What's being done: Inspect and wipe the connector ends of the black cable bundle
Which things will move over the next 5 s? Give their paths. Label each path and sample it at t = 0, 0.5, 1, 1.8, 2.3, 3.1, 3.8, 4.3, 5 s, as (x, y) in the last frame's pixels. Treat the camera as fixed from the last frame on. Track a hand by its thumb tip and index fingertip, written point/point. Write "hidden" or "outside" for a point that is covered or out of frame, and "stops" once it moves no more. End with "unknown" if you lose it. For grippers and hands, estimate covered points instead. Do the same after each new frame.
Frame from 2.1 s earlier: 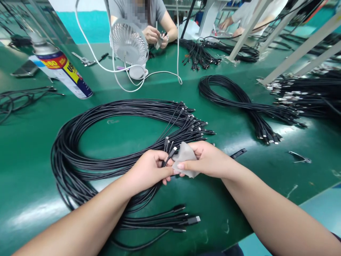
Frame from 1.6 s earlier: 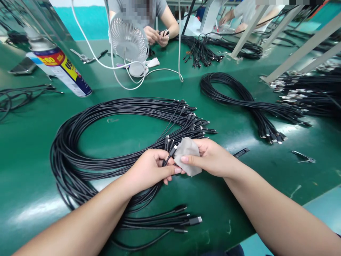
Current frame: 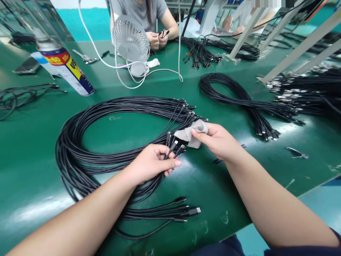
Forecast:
grey wiping cloth: (193, 134) (188, 132) (189, 141) (188, 148) (186, 150) (185, 151) stops
left hand: (185, 166)/(173, 164) (184, 164)/(179, 168) (185, 154)/(182, 160) (186, 156)/(179, 166) (186, 154)/(177, 164) (185, 154)/(176, 163) stops
right hand: (189, 132)/(186, 137) (195, 129)/(183, 130) (192, 135)/(182, 143) (178, 150)/(180, 156) (177, 154)/(178, 160) (176, 159)/(176, 158) (176, 166)/(175, 155) (179, 159)/(181, 156) (181, 148)/(188, 150)

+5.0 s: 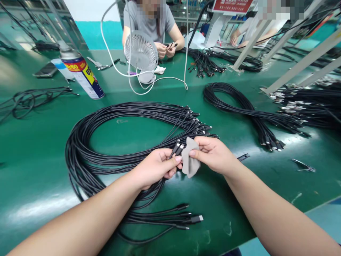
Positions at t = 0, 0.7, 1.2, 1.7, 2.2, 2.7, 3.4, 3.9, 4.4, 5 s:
grey wiping cloth: (190, 158) (188, 146) (203, 132) (189, 149) (189, 155) (188, 153) (190, 159) (191, 160) (191, 156) (195, 137)
left hand: (188, 156)/(180, 166) (188, 156)/(182, 166) (187, 155)/(182, 167) (188, 162)/(187, 170) (191, 165)/(184, 161) (191, 164)/(181, 166) (190, 164)/(180, 163) (190, 165)/(179, 163) (190, 162)/(180, 164) (187, 166)/(179, 172)
right hand: (186, 152)/(192, 154) (192, 141)/(193, 150) (208, 126)/(200, 131) (184, 152)/(185, 148) (186, 153)/(186, 155) (184, 158)/(184, 152) (182, 157)/(187, 160) (183, 159)/(193, 156) (184, 147)/(189, 152) (195, 134)/(195, 142)

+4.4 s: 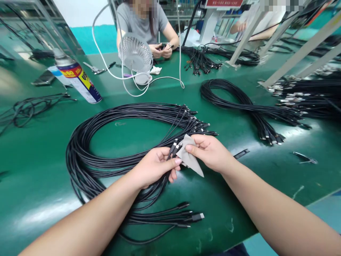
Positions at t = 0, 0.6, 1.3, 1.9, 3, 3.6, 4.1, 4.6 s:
grey wiping cloth: (190, 155) (194, 136) (193, 156) (204, 138) (190, 162) (187, 156) (187, 148) (186, 150)
bunch of black cables: (173, 152) (177, 154) (175, 154) (170, 153) (167, 148) stops
left hand: (188, 161)/(179, 164) (185, 165)/(178, 171) (185, 164)/(178, 168) (189, 166)/(171, 162) (184, 161)/(167, 160) stops
right hand: (182, 147)/(188, 152) (193, 133)/(194, 141) (182, 156)/(186, 155) (202, 126)/(198, 138) (186, 151)/(193, 153) (186, 149)/(181, 152) (191, 138)/(189, 141) (186, 142)/(186, 143)

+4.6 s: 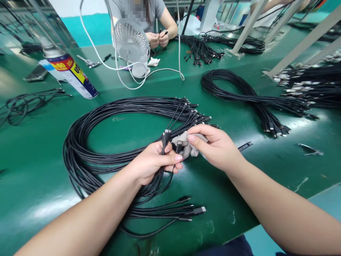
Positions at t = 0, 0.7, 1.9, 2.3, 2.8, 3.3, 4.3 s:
grey wiping cloth: (186, 144) (217, 116) (227, 119) (234, 122) stops
bunch of black cables: (166, 142) (185, 168) (130, 164) (159, 164) (172, 157) (171, 136) (163, 132)
slim black tweezers: (244, 147) (244, 147) (244, 147) (247, 176) (318, 191) (229, 126) (205, 138)
left hand: (187, 158)/(166, 154) (199, 182)/(190, 172) (125, 171)/(124, 167) (150, 172)/(158, 163) (169, 162)/(165, 162) (172, 146)/(166, 151) (174, 141)/(163, 142)
right hand: (187, 136)/(186, 137) (219, 108)/(217, 111) (232, 117)/(229, 115) (244, 155)/(226, 150) (255, 154)/(257, 157) (195, 118)/(195, 108) (166, 129)/(169, 121)

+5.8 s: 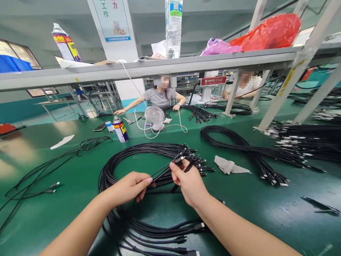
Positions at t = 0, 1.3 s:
left hand: (156, 177)/(149, 191) (172, 179)/(169, 189)
right hand: (169, 162)/(173, 166) (162, 178)/(167, 177)

